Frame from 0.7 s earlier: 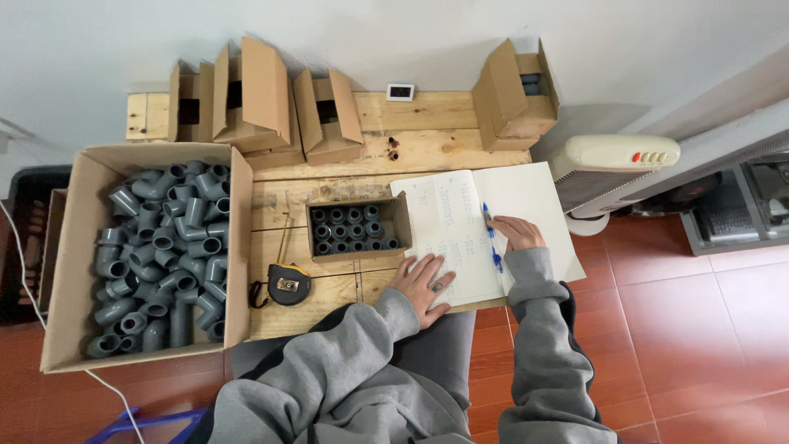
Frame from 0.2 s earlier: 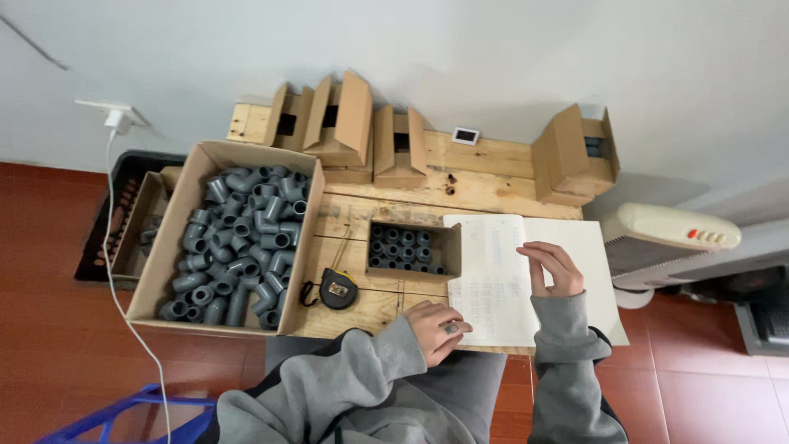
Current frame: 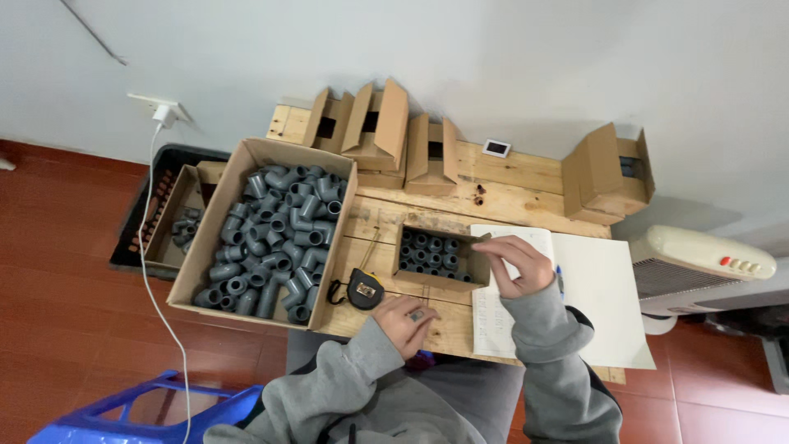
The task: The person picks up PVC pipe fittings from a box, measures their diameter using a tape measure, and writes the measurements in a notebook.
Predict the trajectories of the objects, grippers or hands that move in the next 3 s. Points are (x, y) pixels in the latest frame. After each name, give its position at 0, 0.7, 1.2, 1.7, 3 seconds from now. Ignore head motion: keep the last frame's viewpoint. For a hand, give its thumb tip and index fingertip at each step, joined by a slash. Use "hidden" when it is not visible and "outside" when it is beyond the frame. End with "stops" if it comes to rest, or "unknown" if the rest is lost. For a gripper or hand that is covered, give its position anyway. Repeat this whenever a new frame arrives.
black and yellow tape measure: (365, 290) hidden hidden (365, 285) (422, 308)
gray PVC elbow fitting: hidden hidden (269, 206) (434, 219) (453, 234)
left hand: (428, 320)/(438, 317) (358, 295)/(347, 292) (366, 298)/(360, 286) (379, 297)/(369, 264) (429, 332)/(429, 286)
right hand: (491, 250)/(476, 248) (261, 217)/(257, 214) (262, 216)/(261, 199) (443, 221)/(438, 208) (449, 240)/(455, 224)

